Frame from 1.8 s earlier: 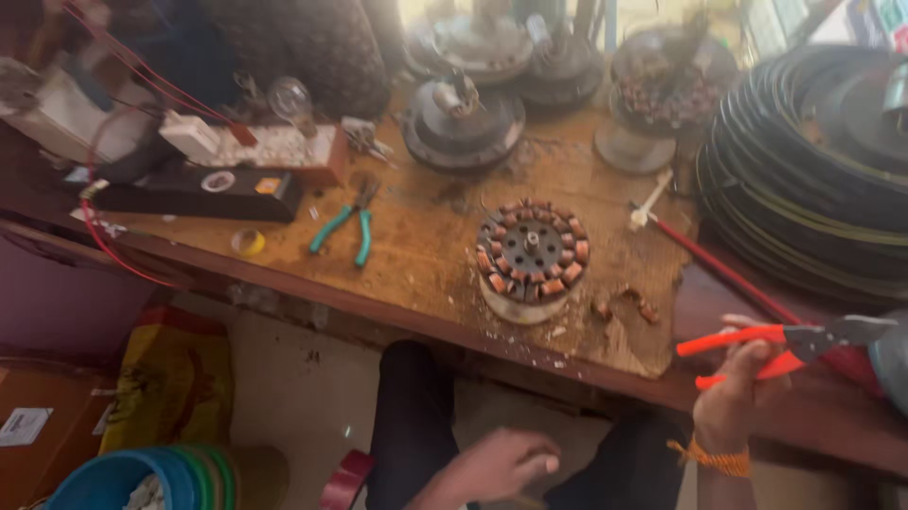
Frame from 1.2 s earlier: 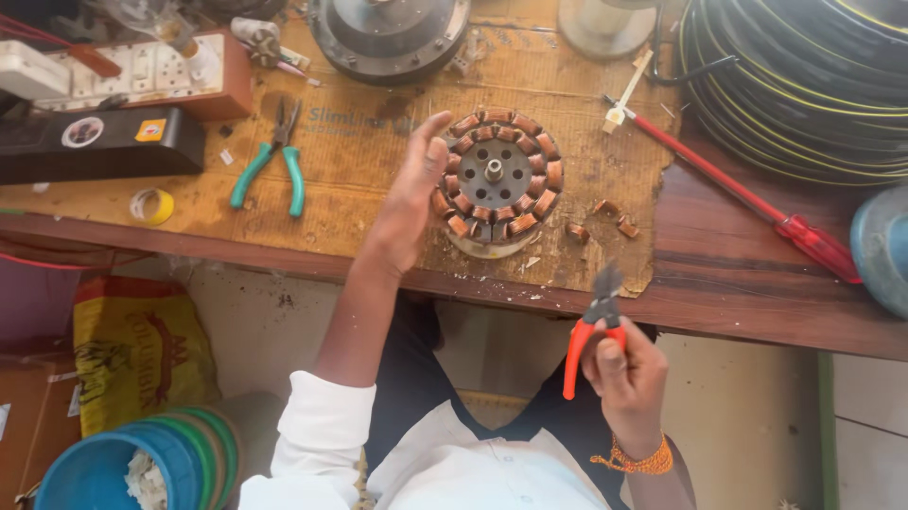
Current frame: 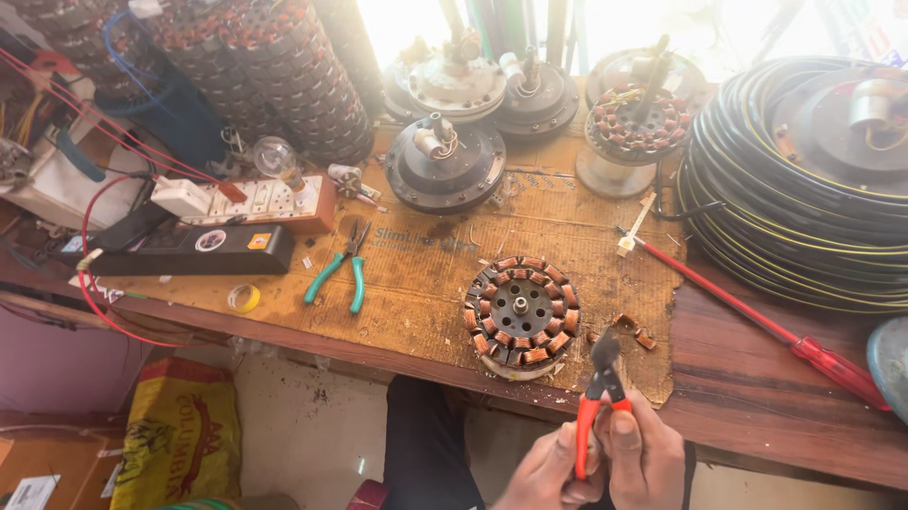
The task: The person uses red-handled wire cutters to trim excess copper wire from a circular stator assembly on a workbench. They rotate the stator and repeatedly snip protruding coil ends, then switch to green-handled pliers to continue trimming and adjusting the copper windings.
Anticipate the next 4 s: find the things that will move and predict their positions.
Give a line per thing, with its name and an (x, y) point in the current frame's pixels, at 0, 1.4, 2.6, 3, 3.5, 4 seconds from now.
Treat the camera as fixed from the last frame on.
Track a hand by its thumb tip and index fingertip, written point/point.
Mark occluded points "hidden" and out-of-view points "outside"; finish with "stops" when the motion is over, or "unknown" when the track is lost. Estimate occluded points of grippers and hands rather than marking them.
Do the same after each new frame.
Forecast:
red-handled wire cutters: (603, 397) (546, 427) (538, 411) (541, 407) (549, 401) (548, 399)
left hand: (569, 428)/(589, 469) (540, 275)/(520, 258) (528, 384)/(553, 261) (524, 382)/(553, 273) (528, 384)/(553, 264) (477, 391)/(455, 354)
right hand: (627, 413)/(603, 399) (587, 457)/(558, 430) (578, 440)/(553, 416) (593, 421)/(553, 400) (591, 424)/(562, 405) (601, 422)/(568, 387)

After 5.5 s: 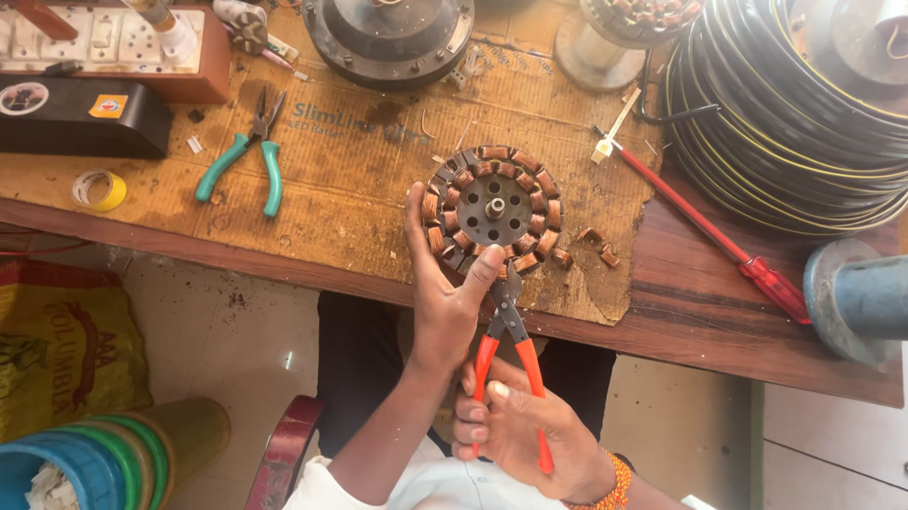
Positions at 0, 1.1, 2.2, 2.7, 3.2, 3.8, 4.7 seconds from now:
red-handled wire cutters: (505, 333) (584, 339) (505, 304) (496, 311) (504, 296) (513, 298) (489, 305)
circular stator with copper coils: (494, 211) (483, 201) (477, 195) (471, 198) (467, 193) (475, 185) (475, 185)
left hand: (496, 254)/(417, 188) (473, 323)/(481, 309) (492, 234)/(484, 175) (502, 254)/(473, 145) (513, 250)/(451, 127) (462, 420)/(461, 386) (414, 258)/(361, 195)
right hand: (504, 395)/(471, 386) (613, 369)/(595, 334) (549, 325)/(525, 296) (531, 328)/(536, 272) (550, 319)/(540, 258) (546, 336)/(540, 274) (507, 325)/(441, 350)

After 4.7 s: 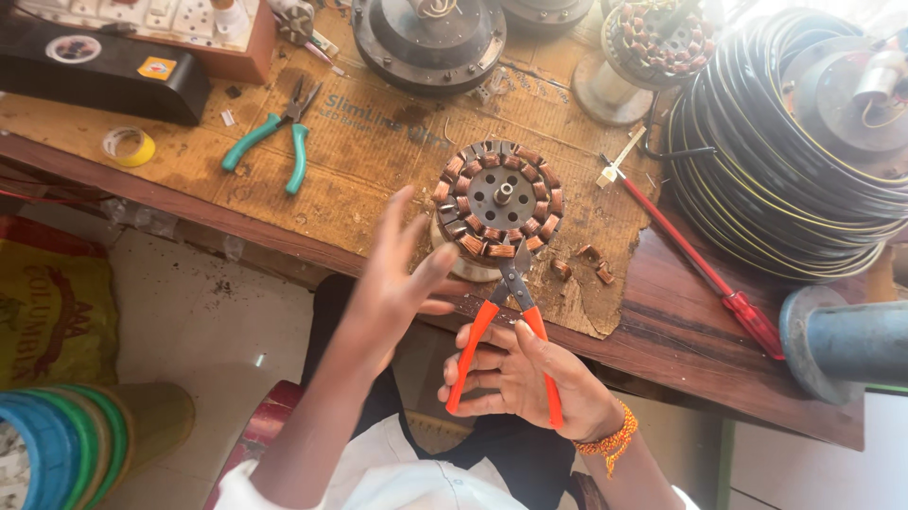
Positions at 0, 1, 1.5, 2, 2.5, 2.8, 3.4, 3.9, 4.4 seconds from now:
red-handled wire cutters: (511, 305) (514, 302) (582, 399) (605, 342) (558, 340) (516, 317) (509, 297) (502, 303) (511, 292)
circular stator with copper coils: (499, 197) (521, 192) (515, 194) (526, 198) (526, 198) (526, 198) (519, 193) stops
left hand: (454, 247)/(404, 188) (518, 230)/(448, 143) (501, 228)/(455, 127) (512, 353)/(522, 343) (500, 337)/(489, 388) (466, 234)/(432, 182) (519, 231)/(457, 135) stops
right hand: (527, 324)/(459, 342) (481, 336)/(479, 340) (557, 408)/(536, 393) (624, 369)/(606, 333) (588, 360)/(587, 333) (553, 349)/(524, 327) (558, 326)/(511, 309) (536, 328)/(511, 305) (549, 311)/(530, 284)

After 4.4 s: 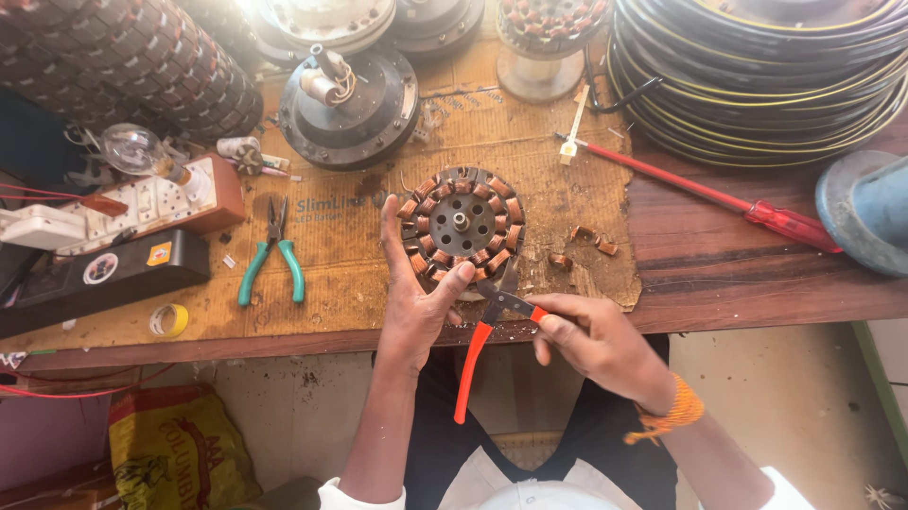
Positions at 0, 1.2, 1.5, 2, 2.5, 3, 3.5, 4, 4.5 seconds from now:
red-handled wire cutters: (505, 315) (520, 328) (513, 329) (520, 326) (517, 336) (515, 333) (534, 331) (767, 310) (775, 336)
circular stator with copper coils: (461, 225) (469, 230) (469, 230) (469, 230) (469, 230) (471, 223) (466, 213) (477, 213) (477, 213)
left hand: (472, 266)/(387, 199) (518, 453)/(531, 440) (547, 449)/(540, 423) (533, 438)/(524, 446) (459, 304)/(392, 260) (479, 253)/(417, 218) (474, 246)/(416, 205) (477, 369)/(468, 330) (585, 433)/(596, 420)
right hand: (547, 317)/(524, 297) (571, 363)/(536, 305) (548, 366)/(535, 305) (554, 355)/(517, 331) (523, 382)/(499, 395) (514, 383)/(500, 390) (541, 381)/(515, 382) (740, 355)/(703, 343) (742, 382)/(710, 361)

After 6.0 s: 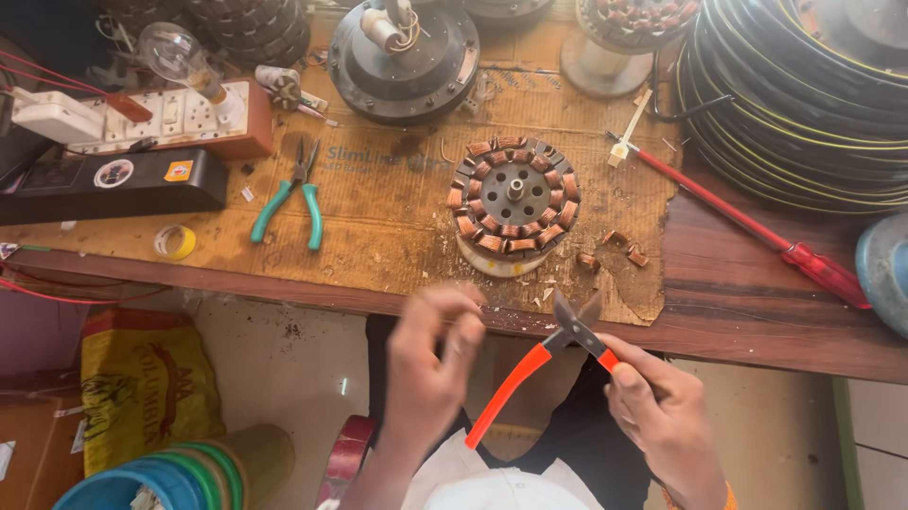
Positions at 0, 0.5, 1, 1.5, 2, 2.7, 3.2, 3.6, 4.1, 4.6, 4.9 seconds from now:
red-handled wire cutters: (570, 344) (539, 300) (523, 301) (535, 298) (535, 297) (545, 303) (536, 297) (529, 301) (579, 350) (629, 353) (582, 318)
left hand: (475, 324)/(471, 314) (513, 229)/(440, 170) (519, 239)/(432, 167) (520, 245)/(449, 166) (484, 376)/(489, 377) (479, 379)/(461, 389) (522, 233)/(453, 177) (524, 234)/(450, 168) (523, 233)/(438, 155) (467, 241)/(435, 200) (536, 359)/(570, 397)
right hand: (618, 366)/(595, 335) (588, 325)/(556, 295) (559, 322)/(560, 274) (578, 318)/(551, 281) (587, 335)/(548, 285) (559, 337)/(499, 353) (541, 323)/(490, 343) (504, 342)/(501, 346) (558, 382)/(543, 375) (651, 388)/(643, 346) (598, 340)/(595, 308)

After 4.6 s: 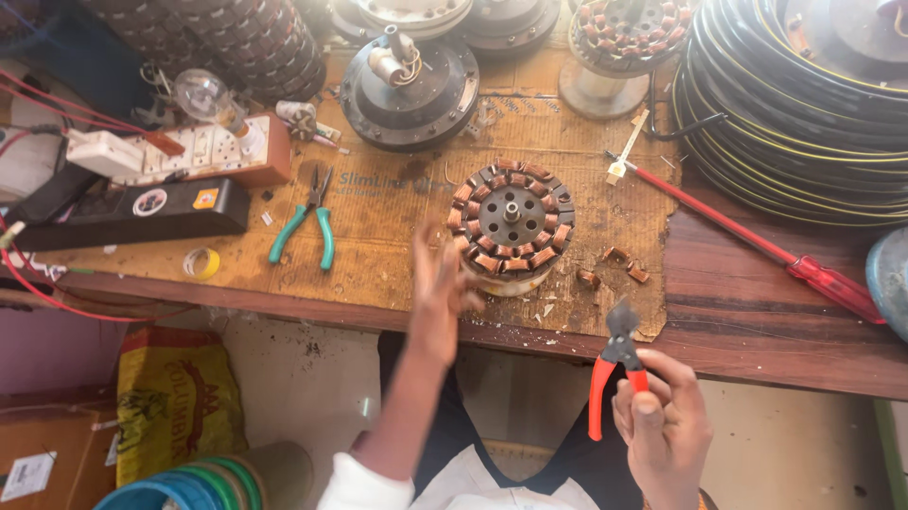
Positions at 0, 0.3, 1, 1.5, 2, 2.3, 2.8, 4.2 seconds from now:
red-handled wire cutters: (620, 360) (572, 325) (529, 318) (516, 317) (532, 322) (524, 318) (524, 318) (528, 327)
left hand: (456, 252)/(431, 215) (525, 366)/(562, 404) (471, 240)/(413, 190) (507, 250)/(430, 173) (511, 256)/(442, 174) (507, 256)/(429, 177) (508, 272)/(405, 186) (513, 241)/(454, 195)
right hand: (641, 394)/(635, 353) (588, 347)/(586, 316) (570, 335)/(544, 321) (542, 333)/(539, 308) (564, 338)/(551, 309) (570, 327)/(533, 303) (561, 334)/(538, 304) (521, 370)/(498, 366)

